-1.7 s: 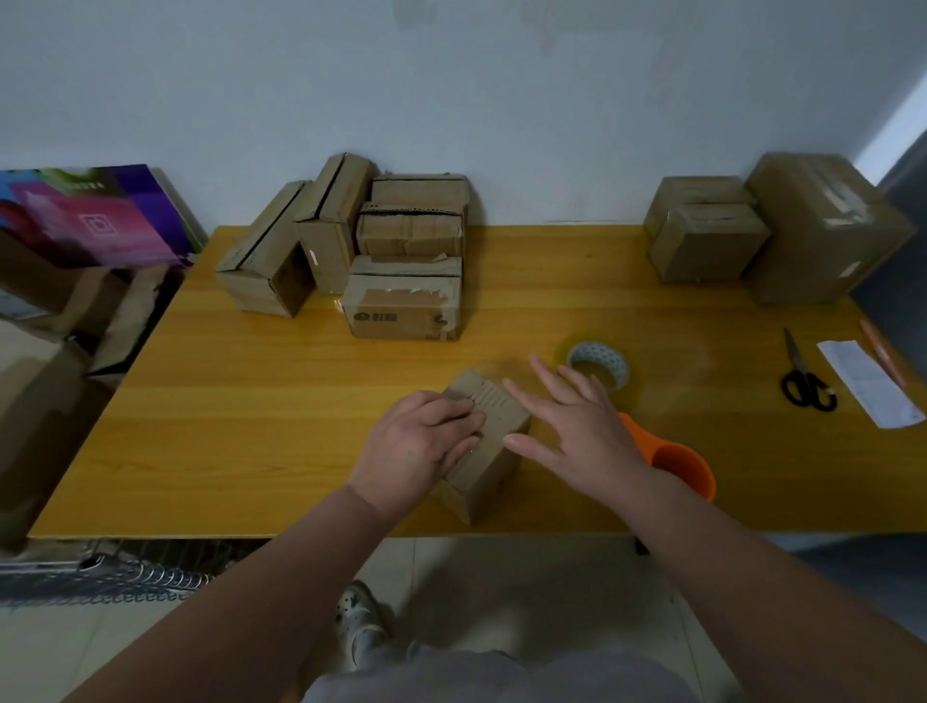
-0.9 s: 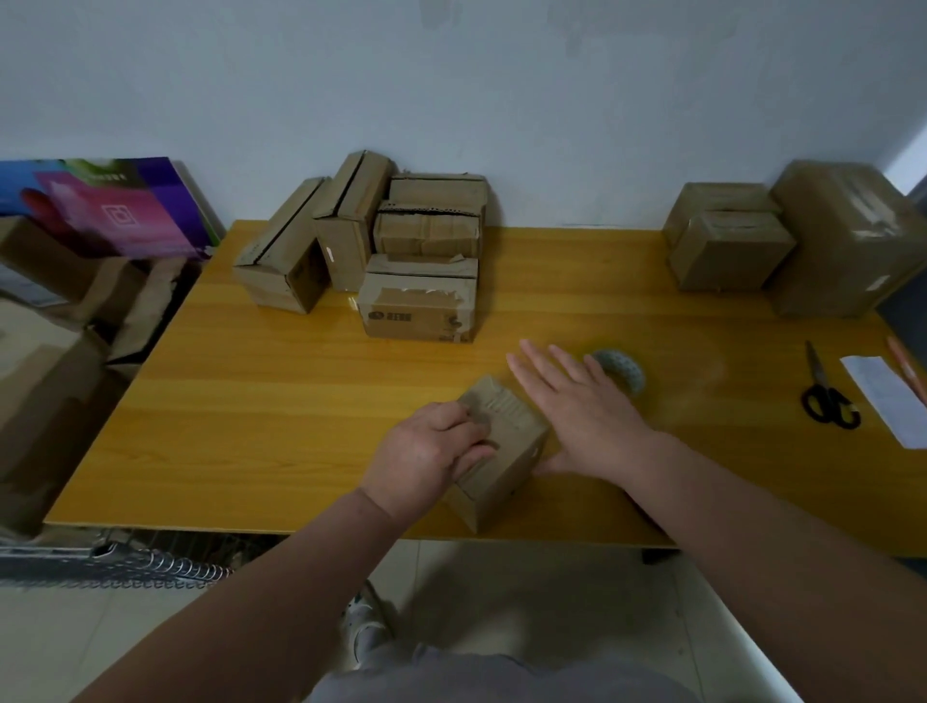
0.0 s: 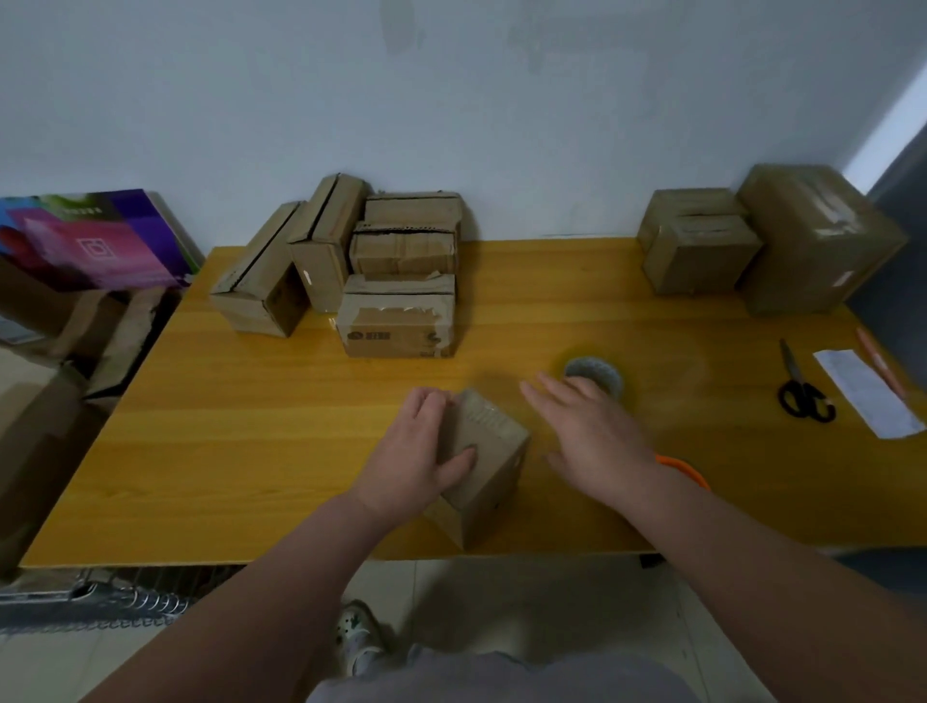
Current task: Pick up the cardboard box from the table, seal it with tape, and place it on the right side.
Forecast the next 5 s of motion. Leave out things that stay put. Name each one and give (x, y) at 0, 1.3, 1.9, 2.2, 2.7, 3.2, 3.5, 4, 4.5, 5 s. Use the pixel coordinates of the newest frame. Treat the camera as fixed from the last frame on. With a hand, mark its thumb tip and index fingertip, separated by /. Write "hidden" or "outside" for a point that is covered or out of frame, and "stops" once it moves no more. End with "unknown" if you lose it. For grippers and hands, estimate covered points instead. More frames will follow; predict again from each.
small plain cardboard box: (478, 464) (457, 425) (439, 402) stops
orange and blue tape dispenser: (678, 471) (624, 461) (650, 469) (684, 465) (682, 422) (565, 428) (520, 397) (486, 404) (533, 406) (534, 434)
left hand: (478, 446)/(459, 402) (516, 438)/(480, 378) (517, 439)/(564, 398) (551, 456)/(600, 429) (571, 357)/(590, 385) (471, 387)/(486, 394) (434, 388)/(443, 397) (419, 382)/(428, 397) (362, 392)/(368, 409) (371, 413)/(379, 438)
right hand: (544, 442)/(520, 372) (647, 426)/(640, 417) (683, 428)/(669, 440) (715, 414)/(699, 422) (726, 411)/(697, 393) (550, 465)/(563, 384) (563, 417)/(531, 339) (526, 423)/(504, 359) (552, 434)/(546, 356) (553, 461)/(546, 384)

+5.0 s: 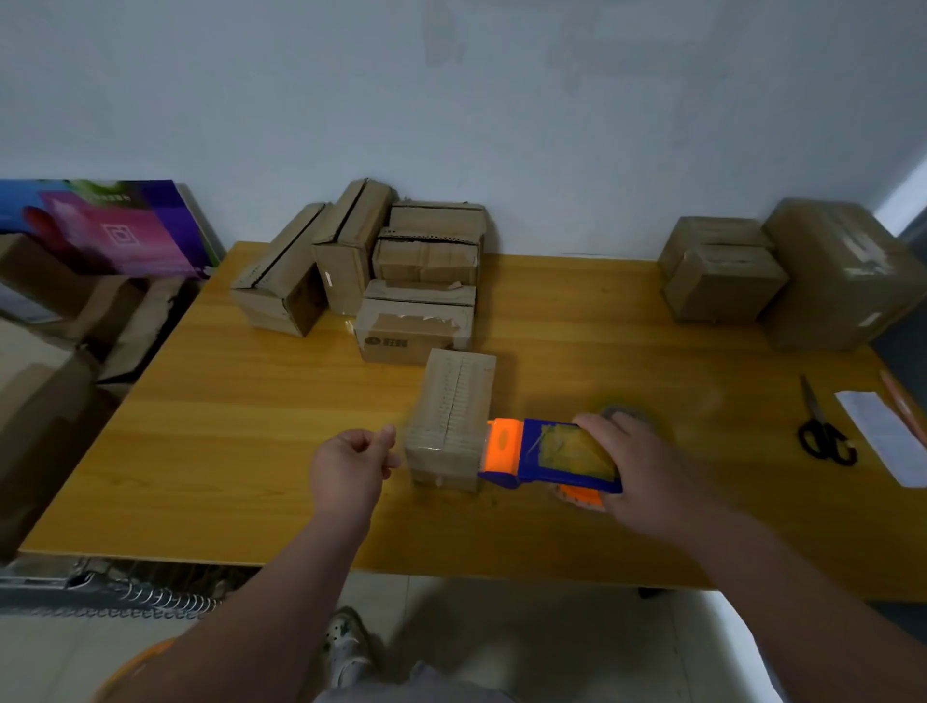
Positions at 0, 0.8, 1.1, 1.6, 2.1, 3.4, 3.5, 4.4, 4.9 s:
small plain cardboard box: (450, 417) (450, 417) (450, 417) (448, 418) (446, 420) (450, 424) (449, 422) (432, 485) (447, 480)
orange and blue tape dispenser: (555, 458) (533, 469) (525, 478) (509, 499) (546, 499) (580, 548) (584, 517) (600, 540) (575, 537)
left hand: (387, 422)/(394, 449) (399, 431)/(403, 459) (384, 437)/(393, 419) (425, 485)/(427, 401) (415, 505)/(461, 427) (426, 477)/(463, 422) (430, 466)/(463, 417) (455, 418)/(477, 400) (454, 507)/(462, 465)
right hand: (570, 486)/(566, 406) (545, 494)/(557, 420) (538, 501)/(554, 421) (513, 512)/(539, 441) (533, 521)/(547, 428) (534, 525)/(527, 474) (527, 499)/(538, 444) (519, 487)/(512, 463) (487, 484)/(496, 452)

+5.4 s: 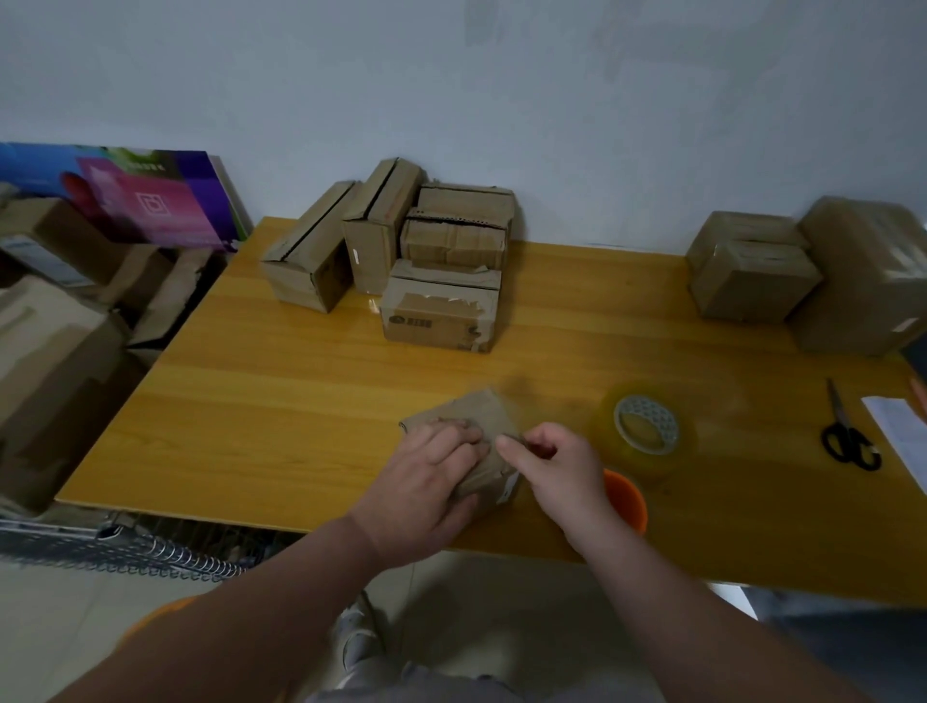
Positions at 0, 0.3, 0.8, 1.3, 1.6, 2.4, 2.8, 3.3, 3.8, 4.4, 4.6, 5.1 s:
small plain cardboard box: (466, 449) (468, 449) (469, 462) (470, 464) (470, 466) (477, 461) (471, 460) (471, 460) (469, 464) (478, 458) (488, 405) (662, 280)
left hand: (477, 495)/(483, 454) (480, 488)/(484, 451) (479, 435)/(465, 416) (484, 439)/(489, 382) (482, 444)/(494, 388) (465, 473)/(483, 442) (462, 487)/(480, 439) (464, 488)/(476, 440) (468, 483)/(470, 440) (478, 480)/(467, 408) (494, 411)/(486, 321) (643, 309)/(650, 228)
right hand: (497, 437)/(514, 451) (513, 414)/(532, 456) (503, 448)/(507, 415) (495, 429)/(502, 386) (497, 449)/(511, 409) (500, 453)/(514, 394) (494, 489)/(505, 384) (496, 491)/(491, 370) (495, 505)/(464, 391) (526, 452)/(499, 413) (577, 402)/(564, 325) (666, 298)/(685, 201)

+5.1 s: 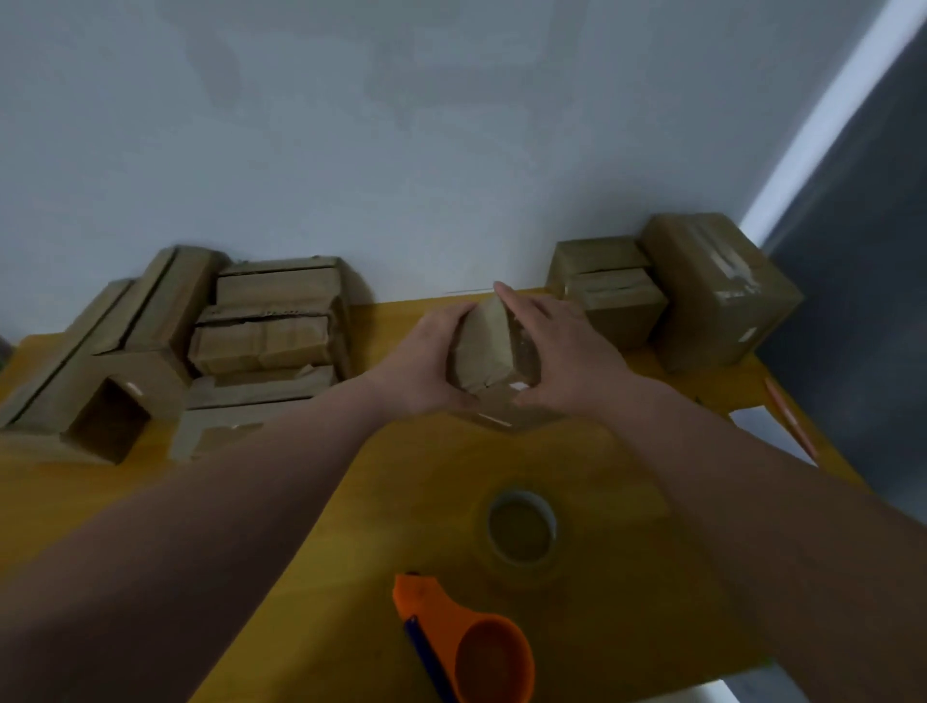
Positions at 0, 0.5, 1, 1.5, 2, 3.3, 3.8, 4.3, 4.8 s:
small plain cardboard box: (500, 362) (611, 345) stops
printed cardboard box with torn surface: (249, 416) (249, 416) (249, 416) (261, 420) (261, 520) (287, 525) (297, 600) (286, 650) (260, 649)
orange and blue tape dispenser: (463, 642) (463, 642) (463, 642) (463, 642) (463, 642) (429, 509) (342, 495) (322, 546) (313, 560)
left hand: (480, 410)/(473, 306) (489, 345)/(487, 305) (445, 357)/(447, 334) (306, 456)/(284, 401) (312, 599)/(289, 506) (254, 585)/(273, 464) (252, 662)/(294, 550) (216, 638)/(246, 589) (199, 582)/(198, 583)
right hand: (503, 392)/(497, 277) (597, 361)/(556, 321) (582, 373)/(556, 316) (495, 445)/(450, 402) (455, 590)/(451, 569) (380, 528)/(436, 492) (293, 555)/(326, 483) (287, 629)/(296, 527) (269, 662)/(272, 552)

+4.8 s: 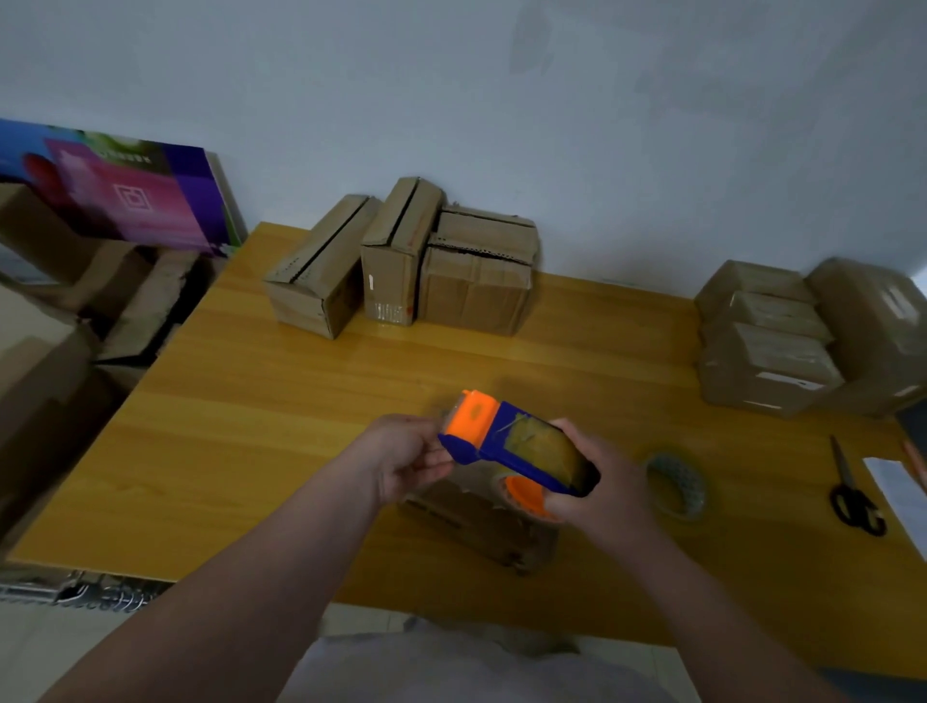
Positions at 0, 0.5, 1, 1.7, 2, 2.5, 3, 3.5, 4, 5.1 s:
printed cardboard box with torn surface: (478, 507) (478, 507) (478, 507) (482, 497) (497, 506) (501, 488) (466, 471) (408, 439) (412, 439) (418, 419)
orange and blue tape dispenser: (520, 451) (528, 467) (514, 463) (508, 461) (519, 464) (614, 526) (585, 523) (533, 484) (521, 494) (599, 451)
left hand: (443, 436)/(453, 434) (402, 419)/(401, 437) (415, 436)/(411, 445) (463, 489)/(437, 426) (478, 499)/(467, 409) (486, 486)/(458, 408) (518, 535)/(491, 434) (472, 511)/(457, 419) (467, 513)/(470, 437) (475, 465)/(464, 396)
right hand: (532, 498)/(539, 422) (547, 507)/(536, 427) (516, 483)/(528, 409) (516, 482)/(526, 412) (525, 495)/(540, 419) (624, 565)/(628, 489) (589, 556)/(601, 482) (541, 506)/(556, 428) (537, 498)/(536, 437) (604, 451)/(629, 449)

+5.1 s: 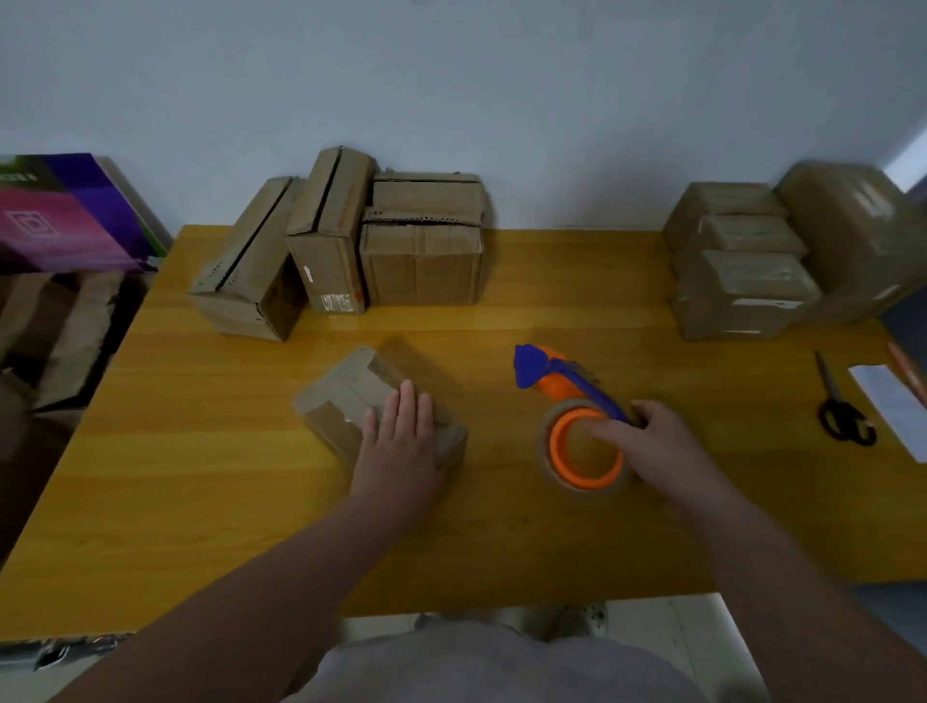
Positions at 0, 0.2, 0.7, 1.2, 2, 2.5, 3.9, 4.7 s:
printed cardboard box with torn surface: (380, 416) (401, 398) (423, 393) (413, 395) stops
orange and blue tape dispenser: (577, 413) (577, 401) (545, 382) (491, 400) (499, 426) (474, 434) (475, 407) (460, 432)
left hand: (448, 453)/(424, 383) (428, 457)/(456, 389) (424, 363)/(438, 370) (407, 382)/(411, 385) (347, 405)/(341, 389) (338, 419)/(327, 401) (340, 433)/(347, 422) (335, 408)/(335, 428)
right hand: (576, 419)/(603, 410) (579, 410)/(595, 401) (556, 439)/(563, 381) (512, 450)/(521, 375) (517, 472)/(512, 385) (491, 471)/(486, 393) (515, 442)/(481, 356) (491, 461)/(471, 385)

